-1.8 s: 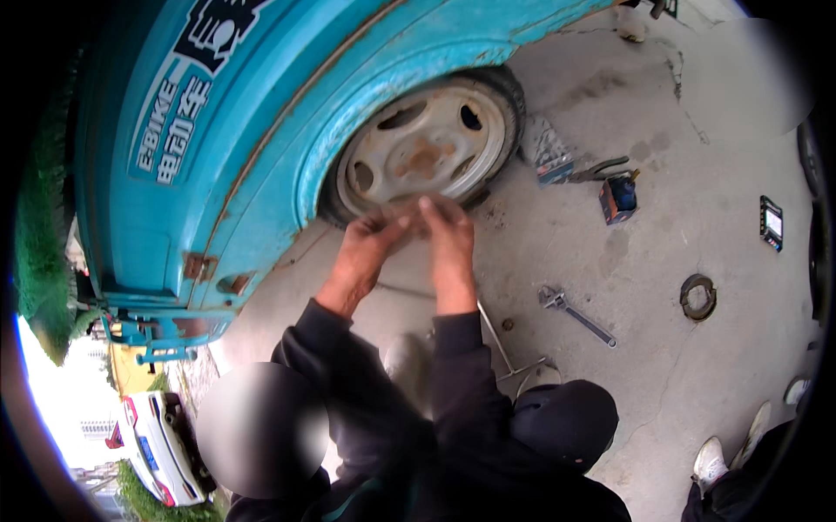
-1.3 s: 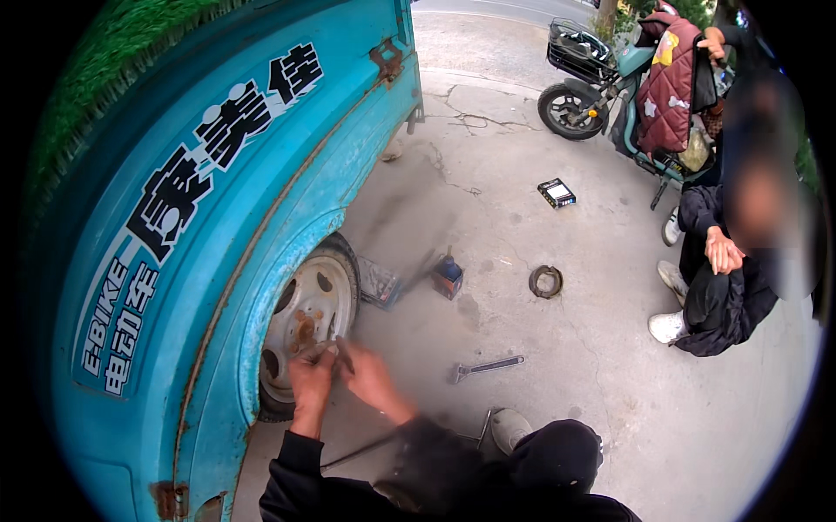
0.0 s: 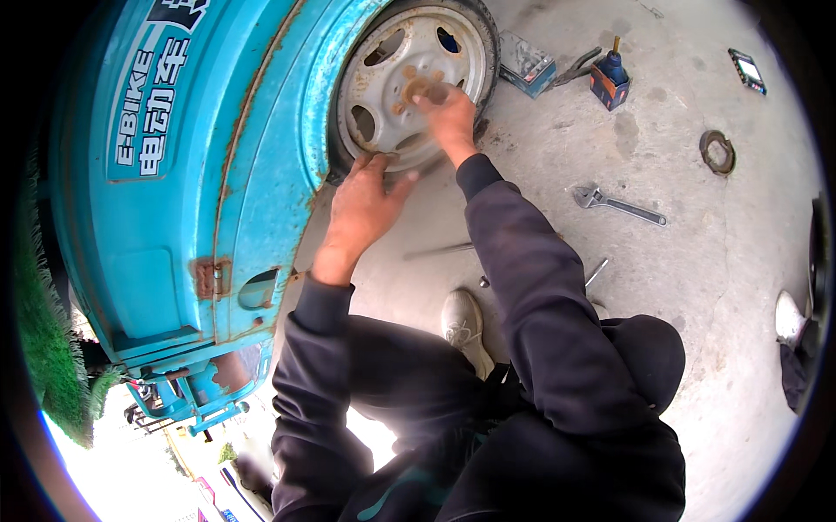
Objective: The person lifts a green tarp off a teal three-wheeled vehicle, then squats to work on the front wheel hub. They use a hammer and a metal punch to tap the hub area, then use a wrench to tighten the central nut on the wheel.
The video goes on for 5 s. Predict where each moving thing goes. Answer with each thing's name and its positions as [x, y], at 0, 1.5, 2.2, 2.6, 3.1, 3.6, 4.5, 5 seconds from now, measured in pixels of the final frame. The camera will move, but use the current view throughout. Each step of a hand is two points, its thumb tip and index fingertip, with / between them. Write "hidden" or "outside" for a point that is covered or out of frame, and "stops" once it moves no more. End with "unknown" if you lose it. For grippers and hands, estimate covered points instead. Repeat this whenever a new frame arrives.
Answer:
rusty axle nut: hidden hidden [451, 103] [433, 90] stops
left hand: [410, 177]/[391, 160] [453, 181]/[442, 158] [418, 194]/[404, 179] [417, 207]/[405, 185] [411, 205]/[400, 186] [409, 209]/[398, 187] [411, 213]/[400, 190] [420, 211]/[405, 188]
right hand: [414, 99]/[427, 90] [541, 238]/[558, 228] [433, 107]/[449, 100] [429, 96]/[442, 82] [428, 95]/[446, 85] [428, 98]/[444, 85] [422, 91]/[445, 82] [425, 86]/[444, 81]

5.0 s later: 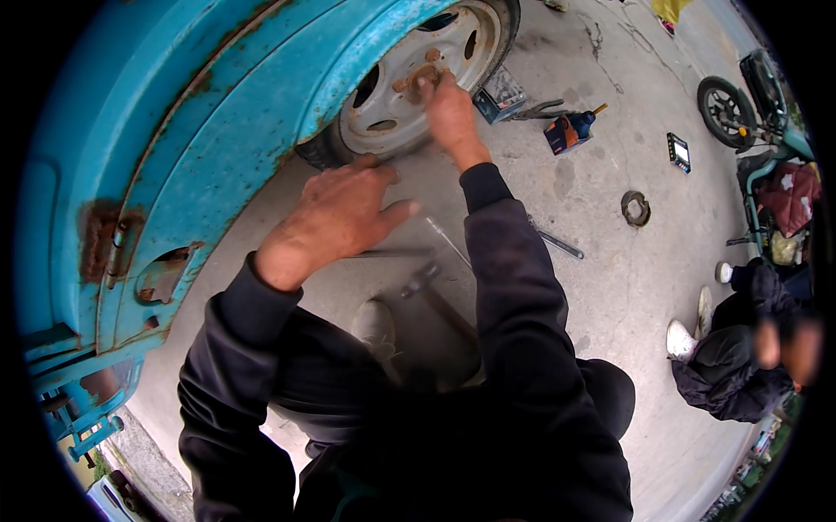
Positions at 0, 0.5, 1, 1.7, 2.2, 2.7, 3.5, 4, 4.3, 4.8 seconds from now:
left hand: [410, 208]/[384, 177] [425, 206]/[398, 173] [413, 206]/[392, 176] [409, 207]/[388, 181] [406, 208]/[381, 178] [404, 205]/[383, 175] [396, 178]/[366, 167] [337, 147]/[299, 114] [325, 147]/[305, 116] [316, 142]/[323, 114]
right hand: [422, 77]/[438, 80] [412, 91]/[436, 84] [423, 88]/[437, 84] [407, 90]/[420, 101] [413, 84]/[435, 75] [416, 85]/[437, 82] [450, 69]/[421, 99] [415, 75]/[426, 84] [410, 85]/[433, 90] [421, 80]/[439, 90]

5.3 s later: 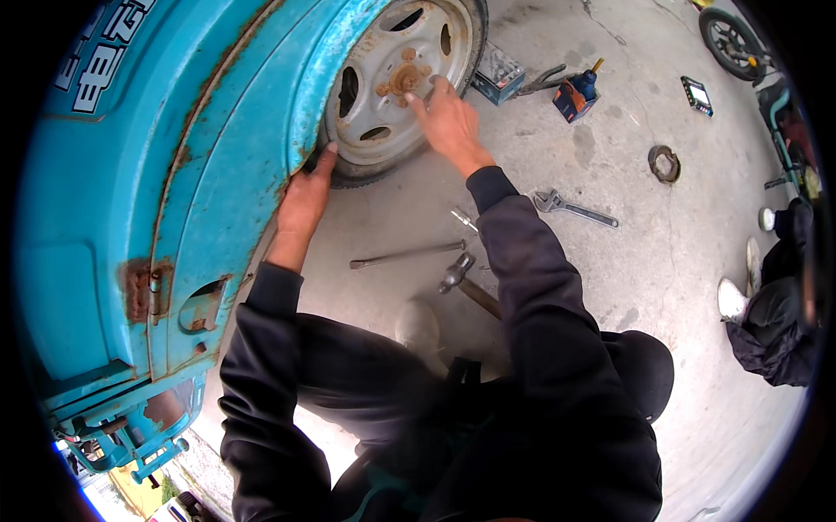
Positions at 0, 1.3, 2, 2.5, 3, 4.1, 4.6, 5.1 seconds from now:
left hand: [333, 159]/[308, 135] [336, 148]/[303, 129] [335, 152]/[299, 132] [331, 147]/[298, 132] [336, 153]/[307, 132] [305, 162]/[314, 134] [332, 149]/[291, 139] [428, 140]/[404, 121]
right hand: [409, 91]/[433, 94] [403, 75]/[420, 90] [407, 70]/[420, 86] [427, 64]/[420, 89] [417, 74]/[405, 100] [481, 171]/[492, 155] [558, 208]/[566, 201] [516, 117]/[494, 131]

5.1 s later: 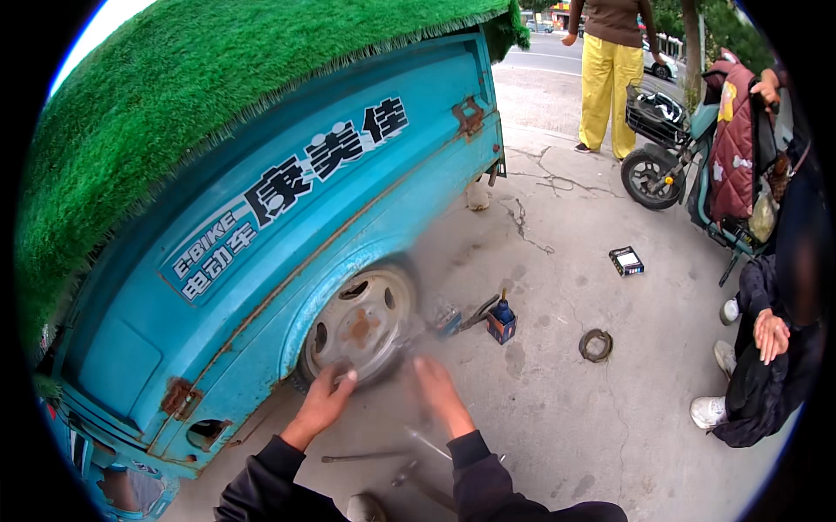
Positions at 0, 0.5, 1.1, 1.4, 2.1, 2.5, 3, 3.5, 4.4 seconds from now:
adjustable wrench: hidden hidden [369, 395] [354, 399] [350, 414] [369, 408] [372, 379] [375, 373] [375, 355]
left hand: [354, 375]/[348, 362] [355, 329]/[363, 322] [355, 361]/[360, 356] [339, 356]/[348, 353] [328, 357]/[343, 368] [334, 370]/[336, 373] [290, 391]/[274, 385] [303, 369]/[275, 362] [298, 369]/[277, 372]
right hand: [417, 357]/[407, 367] [367, 347]/[364, 362] [370, 379]/[371, 382] [354, 376]/[350, 384] [344, 384]/[342, 385] [362, 374]/[361, 370] [362, 354]/[365, 348] [368, 353]/[368, 354] [367, 349]/[371, 334]

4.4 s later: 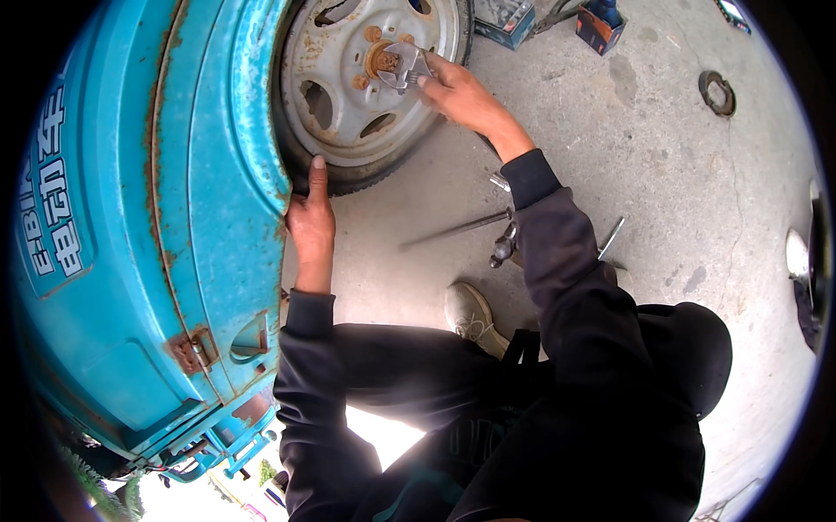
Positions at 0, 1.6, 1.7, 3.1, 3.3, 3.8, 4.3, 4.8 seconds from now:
adjustable wrench: [434, 89] [430, 108] [428, 110] [449, 19] [434, 32] [401, 118] [372, 126] [368, 122]
left hand: [316, 160]/[297, 175] [318, 161]/[293, 174] [318, 160]/[291, 173] [323, 155]/[282, 152] [305, 148]/[263, 149] [320, 160]/[297, 166] [334, 175]/[312, 173] [315, 170]/[308, 166]
right hand: [413, 81]/[412, 54] [414, 76]/[409, 84] [413, 76]/[407, 86] outside [461, 3]/outside [418, 128]/[412, 168] [372, 125]/[348, 159] [368, 126]/[345, 164]

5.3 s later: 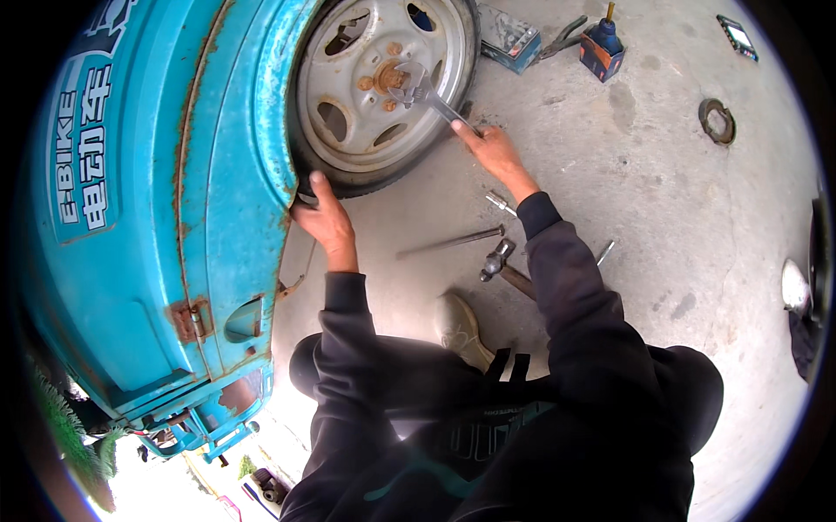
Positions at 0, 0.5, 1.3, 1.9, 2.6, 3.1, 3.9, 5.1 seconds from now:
adjustable wrench: [441, 108] [415, 141] [433, 121] [434, 129] [450, 165] [439, 131] [419, 127] [401, 143]
left hand: [319, 175]/[292, 185] [340, 173]/[302, 181] [305, 152]/[280, 143] [303, 153]/[277, 147] [310, 150]/[280, 153] [317, 154]/[281, 155] [322, 165]/[294, 163] [291, 169]/[277, 166]
right hand: [455, 126]/[472, 146] [423, 155]/[411, 190] [445, 136]/[459, 170] [441, 146]/[455, 183] [451, 181]/[454, 218] [453, 148]/[462, 183] [425, 142]/[433, 178] [412, 173]/[399, 218]

